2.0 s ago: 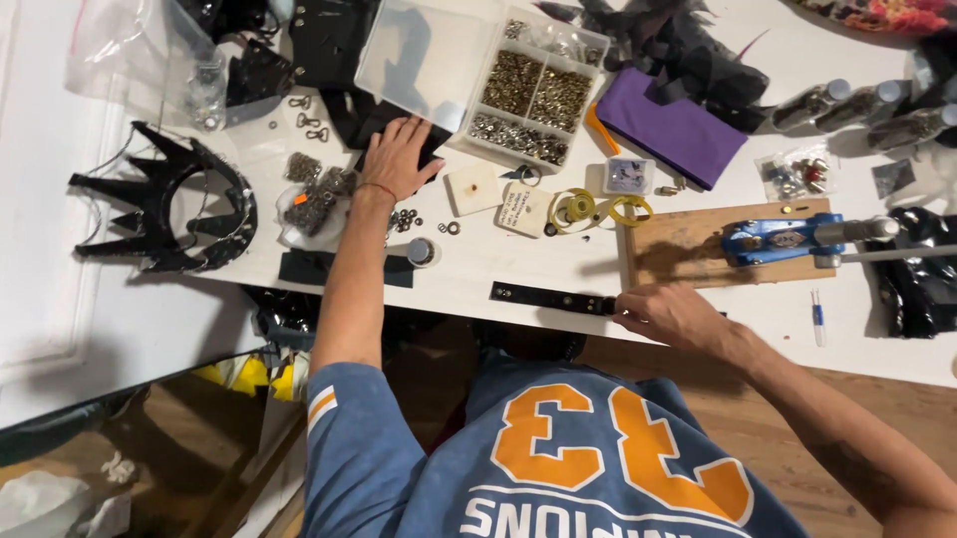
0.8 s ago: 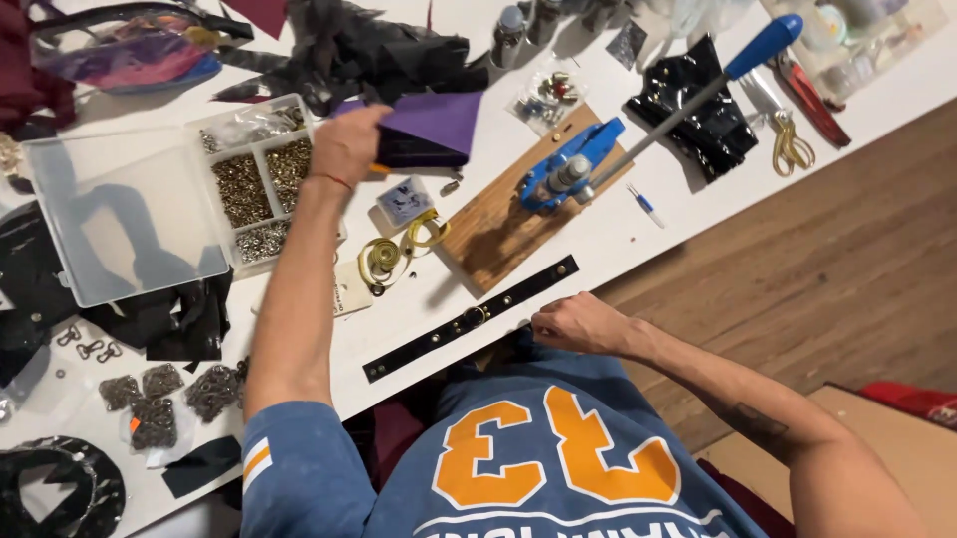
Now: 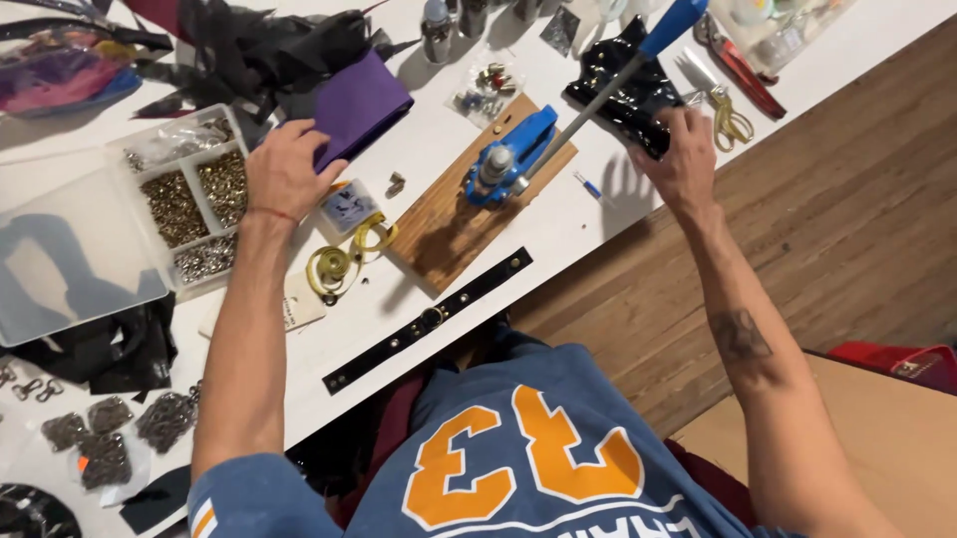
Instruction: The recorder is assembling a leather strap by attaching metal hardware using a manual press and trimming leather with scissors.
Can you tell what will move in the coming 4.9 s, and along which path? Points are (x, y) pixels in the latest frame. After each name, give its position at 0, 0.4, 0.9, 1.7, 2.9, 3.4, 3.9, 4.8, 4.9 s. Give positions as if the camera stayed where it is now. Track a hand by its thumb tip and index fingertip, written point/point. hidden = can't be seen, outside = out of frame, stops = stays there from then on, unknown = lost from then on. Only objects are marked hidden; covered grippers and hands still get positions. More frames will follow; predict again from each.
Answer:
folded purple leather: (356, 105) (339, 140) stops
glossy black studded vinyl piece: (628, 93) (654, 83) (615, 116) (635, 117) (701, 73) (612, 79) (660, 82) stops
left hand: (343, 164)/(325, 139) (315, 194)/(295, 172) (314, 228)/(296, 211) (309, 251)/(293, 236) (296, 295)/(280, 282) (369, 341)/(356, 328) (399, 345)/(399, 329) (255, 437)/(235, 446) (233, 456)/(211, 469)
right hand: (634, 151)/(653, 129) (681, 110)/(690, 91) (633, 178)/(657, 144) (690, 119)/(703, 110) (710, 124)/(725, 95) (613, 157)/(633, 147) (434, 337)/(420, 316) (424, 348)/(411, 329) (425, 348)/(410, 331)

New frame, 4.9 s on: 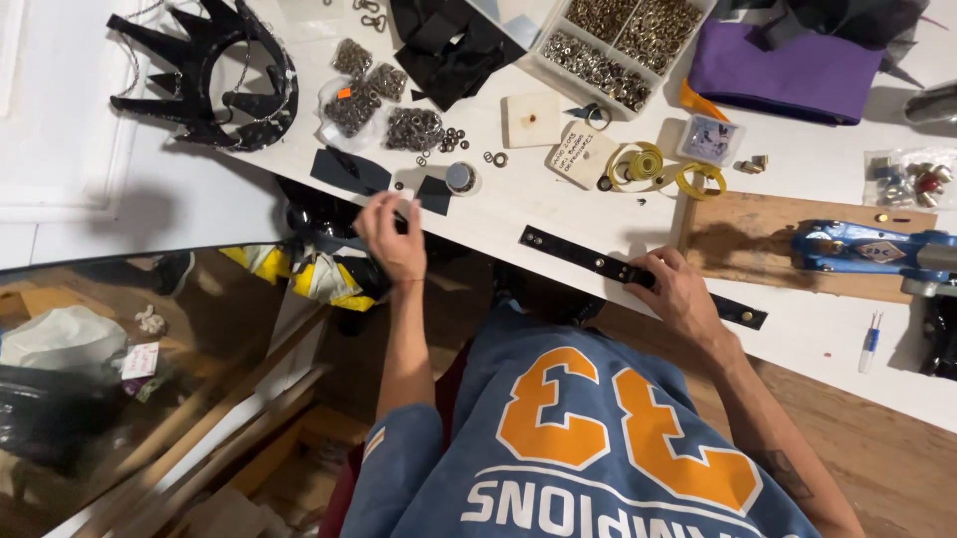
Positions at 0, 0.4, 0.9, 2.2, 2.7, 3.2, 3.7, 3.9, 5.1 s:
left hand: (418, 201)/(400, 192) (381, 194)/(370, 189) (387, 170)/(383, 171) unknown
right hand: (628, 288)/(632, 265) (633, 292)/(630, 263) (638, 293)/(643, 271) (606, 314)/(610, 306) (620, 300)/(622, 292) (620, 298)/(621, 290) (616, 334)/(622, 328) (647, 344)/(654, 340) outside

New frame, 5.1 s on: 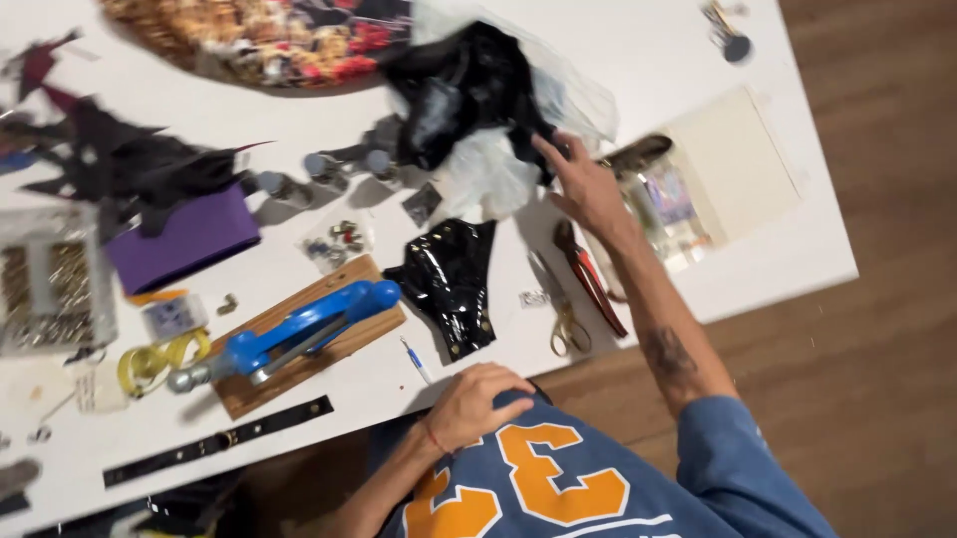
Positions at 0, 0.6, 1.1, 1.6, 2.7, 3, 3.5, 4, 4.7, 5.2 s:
clear plastic bag with black fabric: (486, 112) (499, 110) (621, 22) (579, 278) outside outside hidden hidden hidden hidden
left hand: (528, 406)/(529, 392) (472, 382)/(461, 368) (450, 392)/(440, 377) (516, 435)/(446, 313) outside outside outside outside (367, 516)/(356, 494) (134, 488)/(104, 493)
right hand: (555, 188)/(544, 146) (467, 133)/(462, 83) (594, 113)/(583, 52) (525, 367)/(505, 320) outside outside/(710, 523) (673, 437)/(657, 426) (564, 409)/(557, 399) (524, 453)/(520, 448) (336, 507)/(334, 488)

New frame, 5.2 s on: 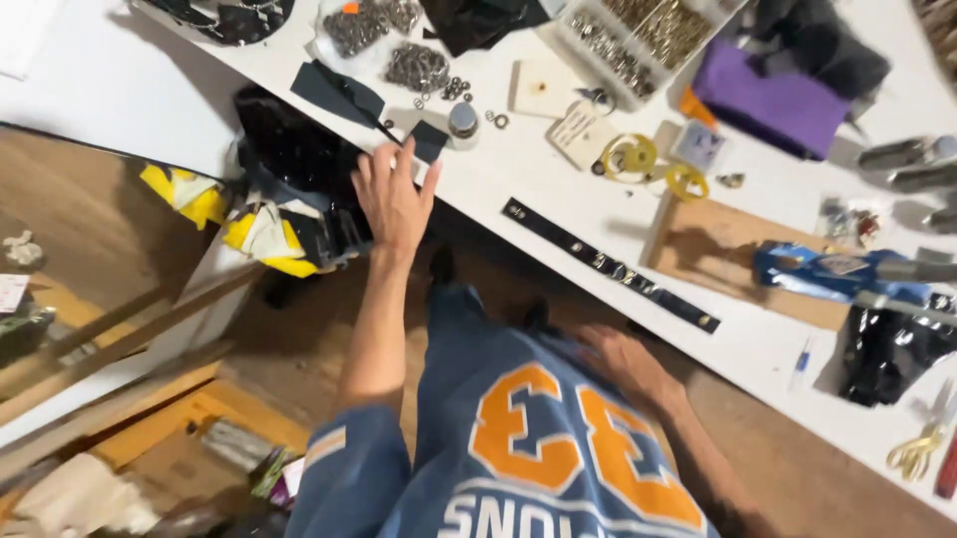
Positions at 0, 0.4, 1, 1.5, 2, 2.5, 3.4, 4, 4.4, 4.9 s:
small black leather square: (428, 142) (428, 136) (493, 199) (552, 231) (555, 242) (543, 240) (529, 242) (517, 235) (515, 218) (507, 208)
left hand: (439, 165)/(412, 144) (430, 158)/(415, 151) (476, 192)/(483, 188) (540, 231)/(549, 217) (540, 248)/(559, 230) (533, 236)/(544, 220) (512, 232)/(526, 230) (509, 253)/(520, 229) (514, 230)/(518, 213) (499, 206)/(502, 184)
right hand: (581, 349)/(579, 329) (498, 268)/(493, 253) (514, 222)/(515, 214) (548, 250)/(558, 249) (556, 256)/(563, 246) (551, 254)/(559, 242) (531, 261)/(554, 224) (547, 242)/(558, 223) (533, 235)/(539, 218) (516, 234)/(523, 217)

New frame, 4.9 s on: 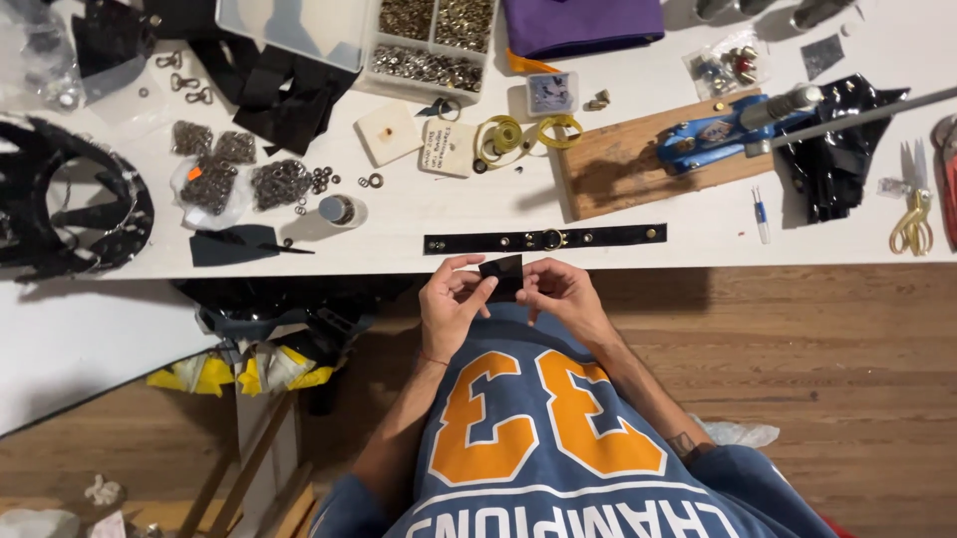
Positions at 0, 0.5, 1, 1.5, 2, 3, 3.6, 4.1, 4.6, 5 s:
small black leather square: (502, 275) (425, 259) stops
wide black leather strip: (232, 245) (232, 245) (232, 245) (232, 245) (164, 287) (228, 278) (213, 255) stops
thin black leather sliver: (275, 248) (275, 248) (275, 248) (275, 248) (285, 261) (291, 238) (278, 245) (267, 229) stops
angular glossy black leather scrap: hidden hidden hidden hidden hidden (265, 121) (265, 121) (288, 103) (54, 54) (229, 226)
left hand: (493, 283)/(485, 261) (380, 254)/(359, 261) (306, 274)/(287, 257) (239, 275)/(202, 254) (236, 295)/(196, 274) (242, 283)/(239, 269) (256, 230)/(243, 224) (317, 144)/(305, 127) (131, 105)/(111, 91) (299, 263)/(286, 244)
right hand: (523, 295)/(521, 277) (540, 282)/(535, 271) (448, 303)/(462, 234) (357, 346)/(346, 323) (358, 317)/(344, 273) (314, 312)/(309, 255) (336, 308)/(322, 259) (348, 324)/(335, 287) (348, 319)/(342, 287) (330, 278)/(326, 244)

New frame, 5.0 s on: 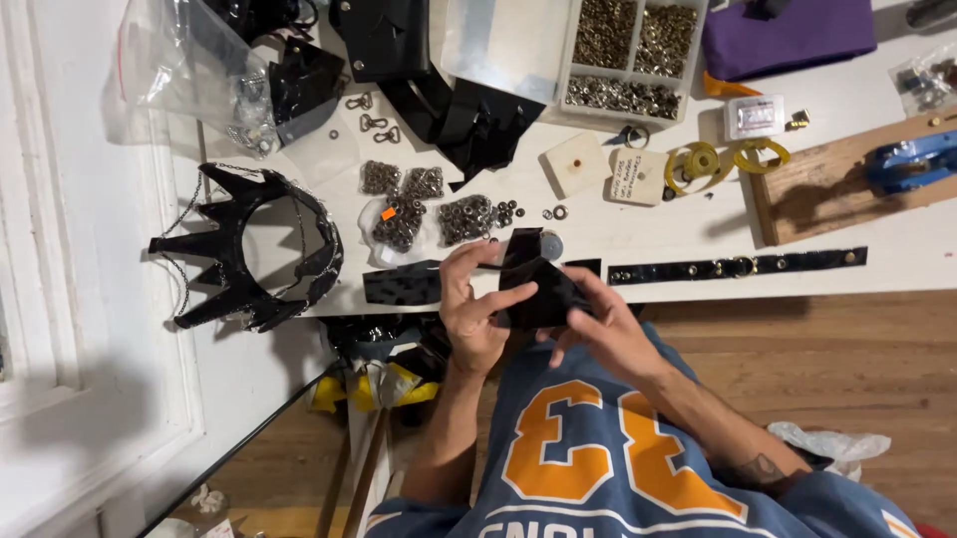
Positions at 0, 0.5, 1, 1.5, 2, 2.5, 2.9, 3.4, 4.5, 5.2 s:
angular glossy black leather scrap: (535, 284) (511, 237) (464, 110) (440, 89) (451, 109) (467, 96) (517, 117) (691, 271) outside outside
notched black leather scrap: (481, 131) (481, 131) (481, 131) (495, 143) (496, 145) (488, 161) (488, 161) (488, 161) hidden hidden
left hand: (534, 302)/(534, 287) (490, 241)/(488, 230) (464, 119)/(458, 115) (430, 78)/(416, 72) (436, 119)/(435, 98) (481, 168)/(470, 140) (479, 149)/(470, 135) (668, 271)/(659, 189) (937, 403)/(936, 386) (922, 331)/(940, 317)
right hand: (571, 320)/(553, 282) (586, 262)/(573, 247) (532, 184)/(533, 169) (511, 164)/(493, 139) (526, 150)/(538, 112) (488, 128)/(483, 114) (542, 145)/(551, 130) (676, 280)/(700, 210) outside outside

